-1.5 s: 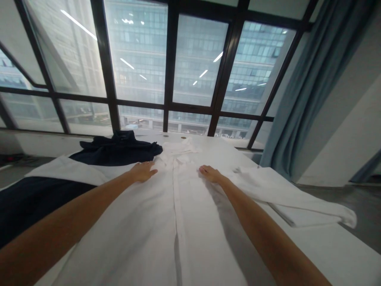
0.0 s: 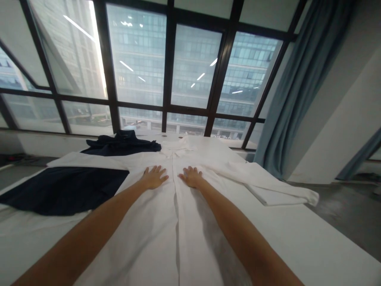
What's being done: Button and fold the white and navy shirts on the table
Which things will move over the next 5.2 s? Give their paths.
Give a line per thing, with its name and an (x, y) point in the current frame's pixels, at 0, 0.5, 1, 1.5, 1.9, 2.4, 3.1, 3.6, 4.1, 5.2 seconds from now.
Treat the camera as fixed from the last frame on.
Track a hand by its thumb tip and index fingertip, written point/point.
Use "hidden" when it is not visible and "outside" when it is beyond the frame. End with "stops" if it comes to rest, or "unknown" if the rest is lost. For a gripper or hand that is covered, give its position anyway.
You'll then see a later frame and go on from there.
white button-up shirt: (177, 199) (177, 204) (180, 204) (179, 205) (180, 205) (180, 205) (179, 205) (179, 206) (179, 206) (180, 213)
left hand: (167, 176)/(166, 169) (171, 192)/(170, 194) (179, 195)/(176, 197) (179, 190)/(174, 197) (178, 192)/(175, 199) (183, 188)/(176, 198) (176, 190)/(176, 199) (176, 190)/(175, 191) (178, 214)/(178, 196) outside/(190, 246)
right hand: (180, 174)/(184, 170) (173, 197)/(181, 197) (184, 195)/(182, 199) (180, 193)/(179, 192) (182, 193)/(181, 192) (180, 193)/(179, 194) (178, 190)/(180, 193) (182, 191)/(182, 199) (181, 219)/(182, 201) (206, 222)/(198, 195)

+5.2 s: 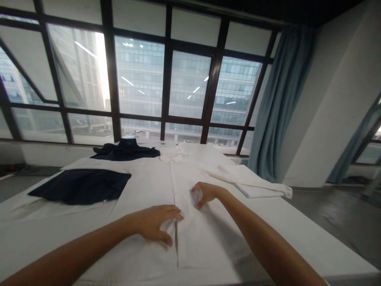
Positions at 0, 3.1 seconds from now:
left hand: (172, 250)/(184, 222) (157, 179)/(156, 183)
right hand: (197, 210)/(191, 191) (184, 184)/(181, 178)

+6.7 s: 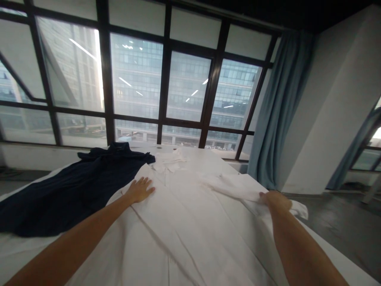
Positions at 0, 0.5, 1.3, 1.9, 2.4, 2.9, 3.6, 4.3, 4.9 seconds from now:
white button-up shirt: (177, 221) (171, 223) (151, 243) (151, 252) (165, 236) (178, 212) (178, 218) (162, 209) (166, 211)
right hand: (262, 192)/(266, 197) (252, 158)/(256, 150) (166, 235)/(158, 224) (172, 239)/(164, 236) (193, 203)/(194, 203) (205, 191)/(202, 190) (204, 192)/(200, 183) (180, 178)/(186, 172) (191, 168)/(192, 169)

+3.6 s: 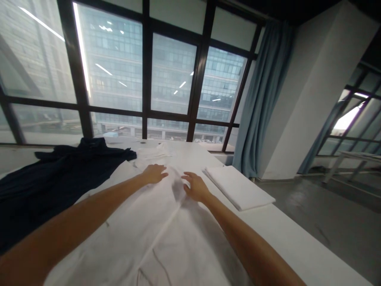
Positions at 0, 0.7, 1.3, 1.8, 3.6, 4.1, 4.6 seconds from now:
white button-up shirt: (158, 218) (142, 210) (148, 210) (150, 200) (139, 228) (155, 228) (154, 232)
left hand: (167, 174)/(166, 168) (123, 180)/(122, 173) (127, 159)/(126, 162) (131, 147)/(129, 146) (45, 248)/(24, 256) (133, 232)/(133, 220) (141, 241)/(135, 248)
right hand: (185, 188)/(182, 179) (162, 174)/(169, 167) (175, 162)/(176, 163) (180, 154)/(183, 150) unknown

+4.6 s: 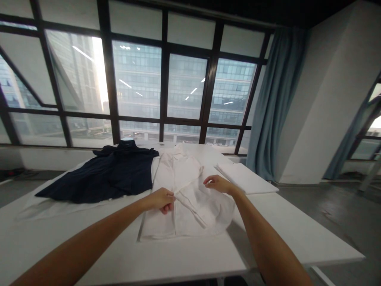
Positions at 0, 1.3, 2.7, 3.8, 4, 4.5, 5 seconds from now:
white button-up shirt: (183, 196) (176, 195) (177, 196) (179, 198) (180, 195) (179, 195) (178, 187)
left hand: (178, 196)/(173, 203) (174, 207)/(175, 195) (167, 177)/(168, 172) (176, 179)/(172, 173) (177, 183)/(175, 177) (178, 196)/(177, 187) (175, 208)/(177, 196)
right hand: (206, 185)/(204, 185) (179, 200)/(176, 198) (183, 174)/(183, 171) (179, 177)/(184, 172) (178, 182)/(181, 177) (179, 187)/(180, 181) (181, 194)/(183, 186)

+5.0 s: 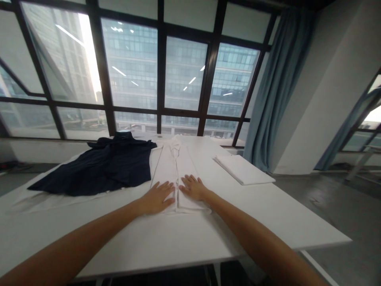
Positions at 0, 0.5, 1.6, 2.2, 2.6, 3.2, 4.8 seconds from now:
white button-up shirt: (177, 179) (180, 181) (178, 172) (176, 180) (178, 179) (176, 179) (194, 172)
left hand: (174, 199)/(176, 188) (172, 195)/(177, 192) (161, 152)/(159, 163) (158, 165)/(154, 171) (177, 188)/(179, 181) (181, 193)/(180, 184) (168, 171)/(166, 167)
right hand: (180, 186)/(182, 178) (191, 180)/(187, 180) (193, 152)/(193, 162) (190, 168)/(195, 171) (195, 179)/(198, 176) (181, 187)/(181, 177) (211, 158)/(212, 158)

